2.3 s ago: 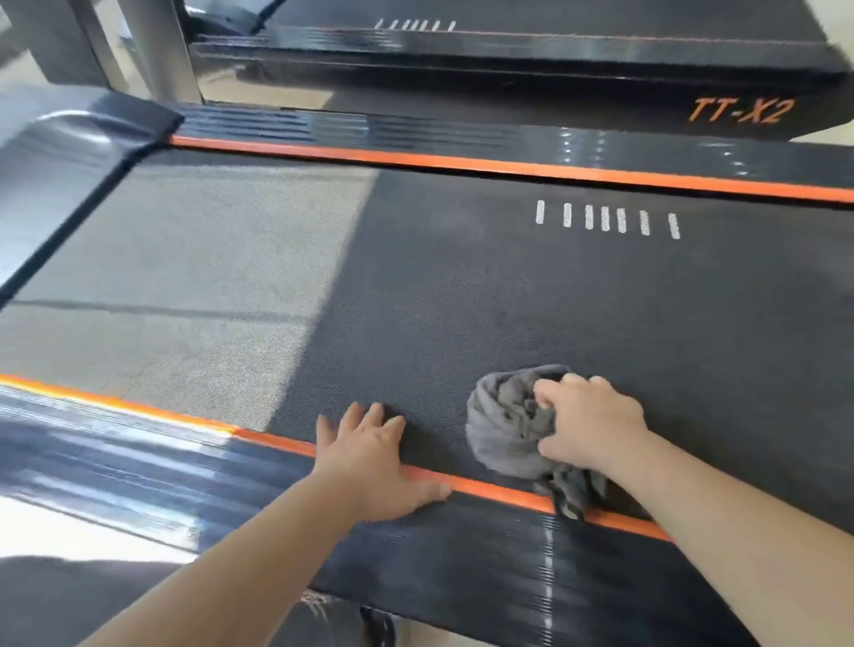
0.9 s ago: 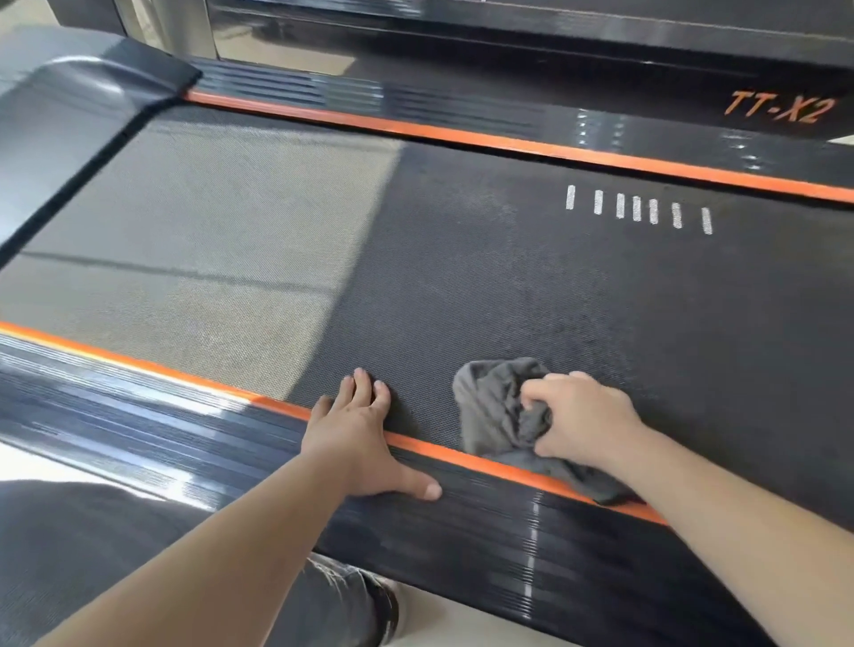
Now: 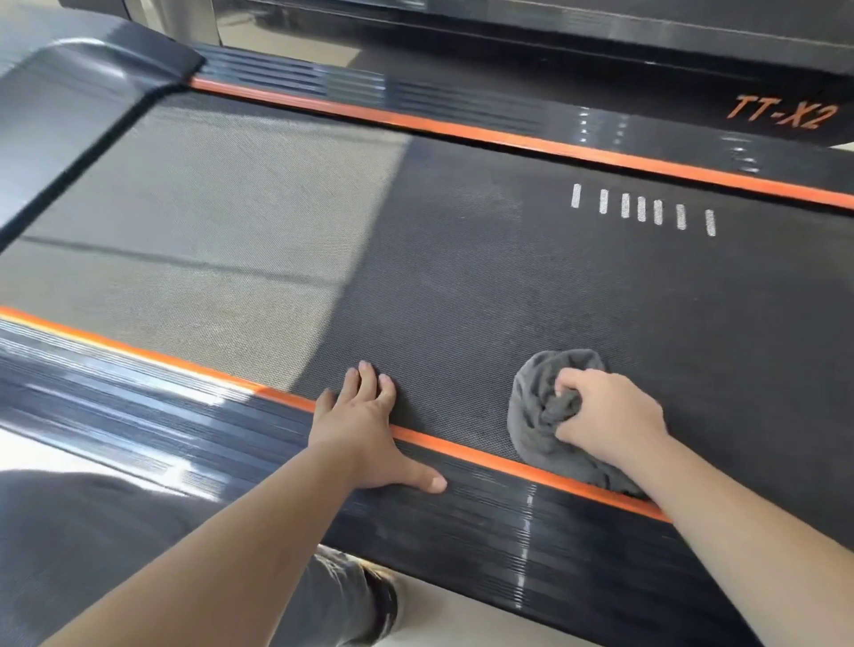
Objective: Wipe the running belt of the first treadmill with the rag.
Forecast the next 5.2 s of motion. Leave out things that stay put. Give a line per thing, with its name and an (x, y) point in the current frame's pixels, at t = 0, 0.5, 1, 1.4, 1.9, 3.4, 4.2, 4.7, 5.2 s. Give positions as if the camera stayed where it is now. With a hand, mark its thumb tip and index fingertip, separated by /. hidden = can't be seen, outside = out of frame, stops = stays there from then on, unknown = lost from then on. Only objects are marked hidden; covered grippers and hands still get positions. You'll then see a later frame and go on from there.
gray and green rag: (555, 414) (526, 412) (526, 401) (576, 333) (552, 311) (493, 398) (529, 408) (470, 396) (524, 388)
left hand: (447, 484)/(385, 364) (446, 484)/(384, 367) (504, 464)/(462, 359) (507, 461)/(465, 354) (505, 458)/(463, 352) (497, 472)/(467, 368) (494, 475)/(421, 365) (492, 471)/(424, 374) (492, 470)/(421, 365)
right hand: (556, 420)/(557, 399) (542, 426)/(542, 405) (535, 452)/(516, 411) (586, 319)/(592, 307) (569, 300)/(568, 295) (512, 442)/(500, 414) (566, 431)/(537, 404) (484, 429)/(452, 394) (518, 414)/(505, 382)

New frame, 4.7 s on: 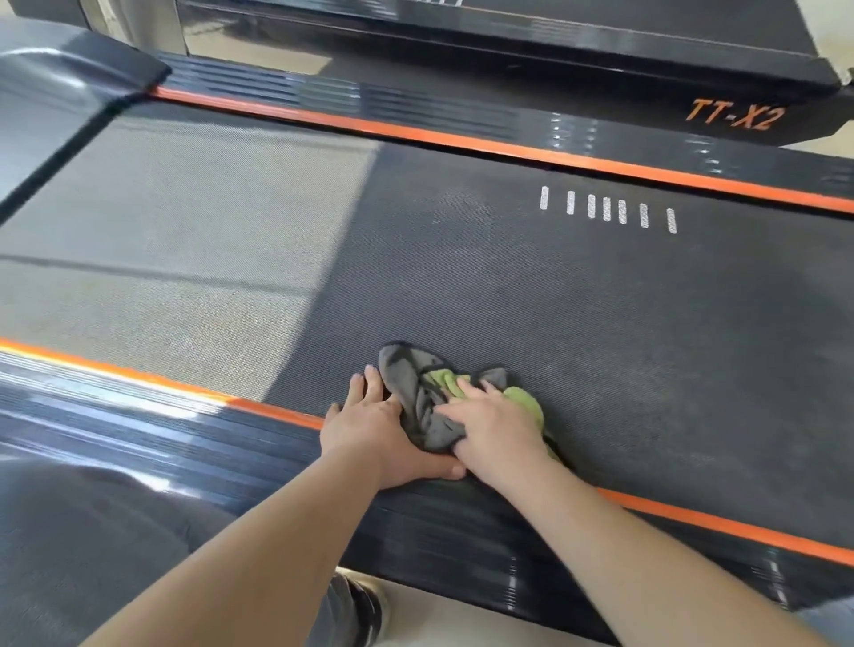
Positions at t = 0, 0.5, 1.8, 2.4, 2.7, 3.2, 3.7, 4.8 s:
gray and green rag: (444, 398) (498, 387) (469, 271) (513, 253) (523, 290) (520, 271) (519, 264) (527, 236)
left hand: (467, 471)/(399, 377) (467, 469)/(396, 369) (454, 278)/(486, 249) (509, 254)/(523, 231) (495, 286)/(533, 275) (501, 257)/(527, 241) (527, 240)/(525, 221) (532, 235)/(532, 226)
right hand: (459, 429)/(427, 397) (492, 413)/(479, 382) (562, 323)/(562, 242) (565, 331)/(560, 252) (569, 324)/(560, 246) (568, 327)/(560, 244) (570, 325)/(560, 245) (566, 324)/(560, 257)

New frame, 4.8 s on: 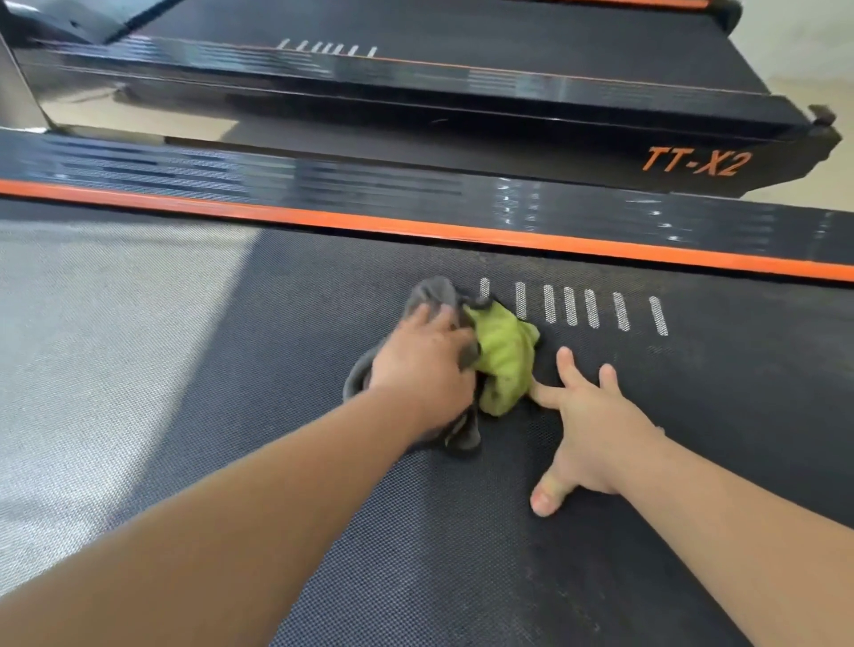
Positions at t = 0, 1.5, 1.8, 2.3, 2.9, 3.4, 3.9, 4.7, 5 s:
gray and green rag: (464, 360) (444, 314) (486, 325) (506, 357) (439, 323) (485, 392) (552, 418) (573, 454) (588, 507)
left hand: (471, 363)/(471, 341) (415, 302)/(435, 285) (476, 345)/(480, 332) (478, 374)/(500, 361) (412, 335)/(428, 281) (528, 416)/(483, 365) (548, 438)/(566, 419) (539, 475)/(559, 464) (570, 559)/(596, 539)
right hand: (536, 523)/(515, 387) (534, 515)/(513, 365) (531, 511)/(511, 365) (535, 516)/(514, 381) (534, 520)/(511, 373) (529, 520)/(562, 359) (630, 569)/(650, 414) (638, 577)/(651, 419) (637, 574)/(649, 418)

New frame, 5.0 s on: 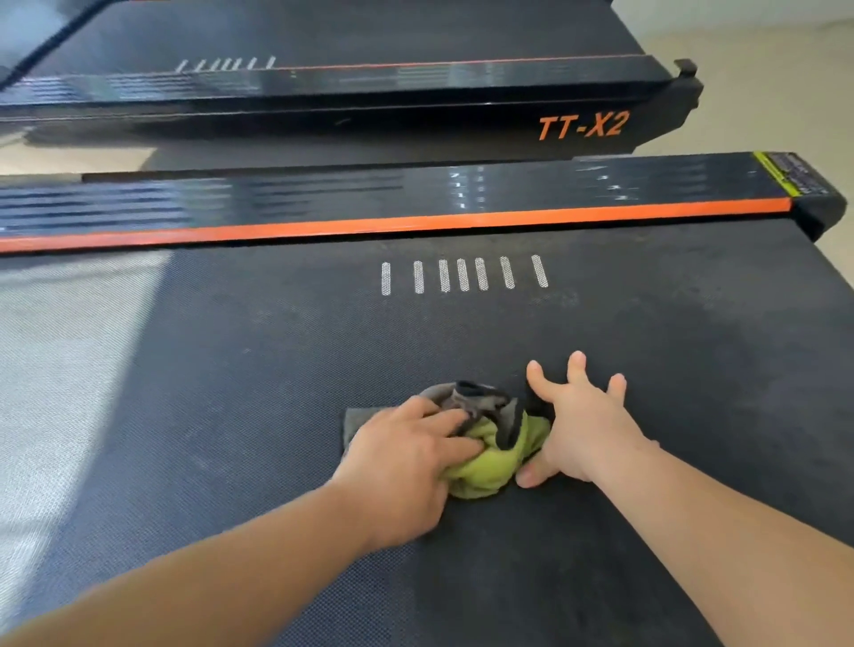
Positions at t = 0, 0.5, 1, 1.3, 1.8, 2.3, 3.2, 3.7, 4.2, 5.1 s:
gray and green rag: (464, 438) (433, 398) (381, 408) (406, 459) (404, 570) (409, 561) outside (405, 571) (377, 538) (409, 518)
left hand: (447, 479)/(476, 462) (417, 418)/(441, 400) (392, 429)/(409, 404) (386, 487)/(406, 460) (453, 627)/(449, 553) (451, 581)/(458, 523) outside (378, 599)/(409, 544) (364, 571)/(381, 520) (423, 565)/(435, 516)
right hand: (516, 485)/(524, 358) (518, 484)/(525, 358) (514, 482)/(526, 358) (512, 484)/(526, 359) outside/(523, 490) outside/(526, 507) outside/(525, 504) outside/(525, 509) stops

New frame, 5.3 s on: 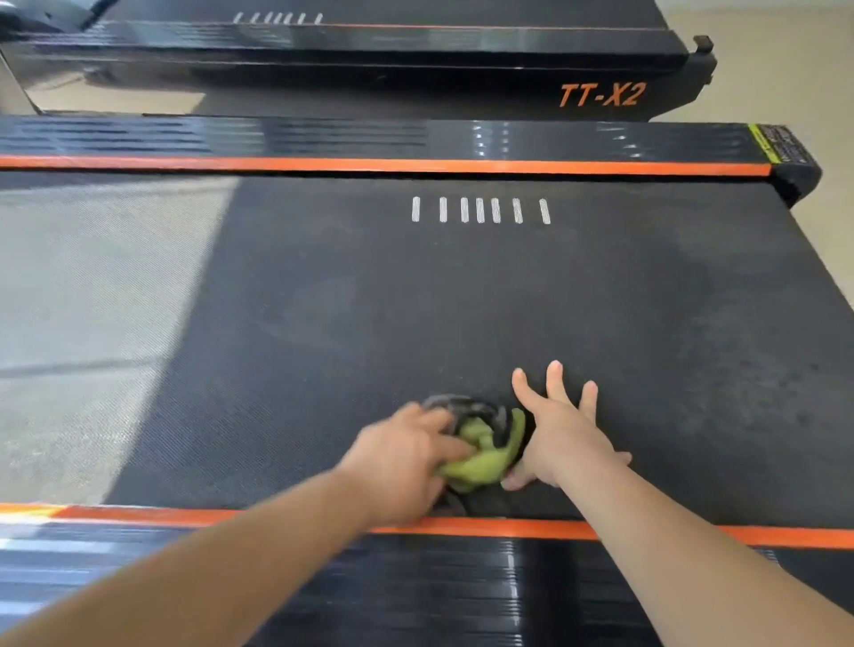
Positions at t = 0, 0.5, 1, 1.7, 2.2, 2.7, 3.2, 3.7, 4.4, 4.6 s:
gray and green rag: (464, 443) (421, 453) (430, 455) (447, 350) (467, 327) (452, 213) (461, 189) (473, 193) (446, 199) (384, 218)
left hand: (447, 467)/(477, 445) (392, 470)/(423, 456) (401, 478)/(430, 454) (460, 356)/(456, 322) (391, 353)/(376, 269) (388, 348)/(378, 265) stops
right hand: (522, 486)/(513, 368) (505, 493)/(512, 371) (506, 491)/(513, 371) (542, 329)/(525, 319) (446, 351)/(433, 328) (414, 230)/(422, 229) (435, 196)/(443, 200) (456, 200)/(465, 197) (414, 221)/(424, 217) (385, 242)/(388, 238)

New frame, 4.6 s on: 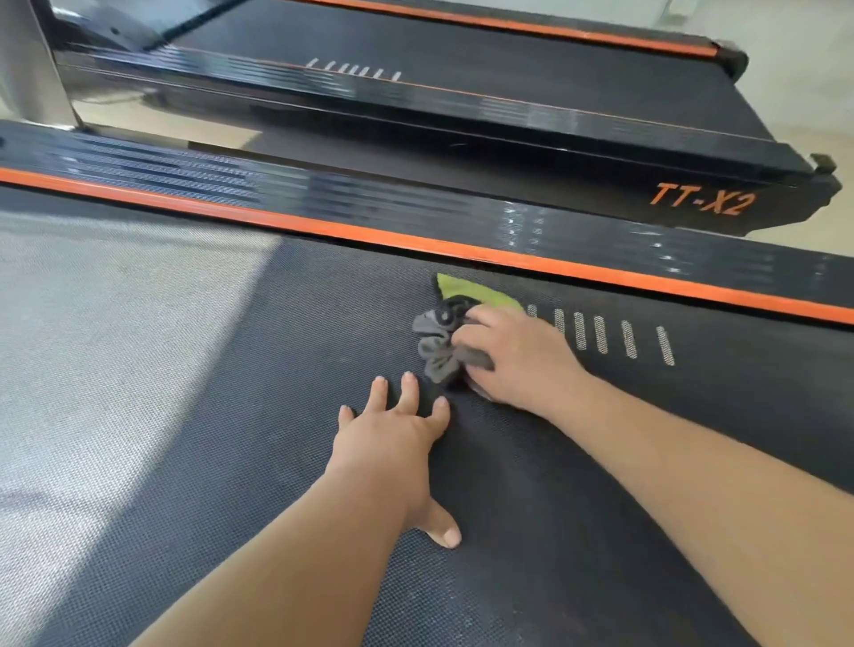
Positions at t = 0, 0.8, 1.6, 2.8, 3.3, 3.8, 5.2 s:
gray and green rag: (464, 331) (590, 305) (489, 362) (683, 374) (662, 326) (680, 331) (603, 372)
left hand: (453, 538)/(446, 391) (454, 536)/(447, 388) (455, 537)/(446, 397) (553, 532)/(521, 385) (549, 525)/(521, 380) stops
right hand: (463, 365)/(463, 354) (574, 304)/(586, 305) (472, 409)/(488, 404) (641, 385)/(649, 382) (651, 317)/(654, 316) (674, 323)/(680, 321) (590, 415)/(589, 397)

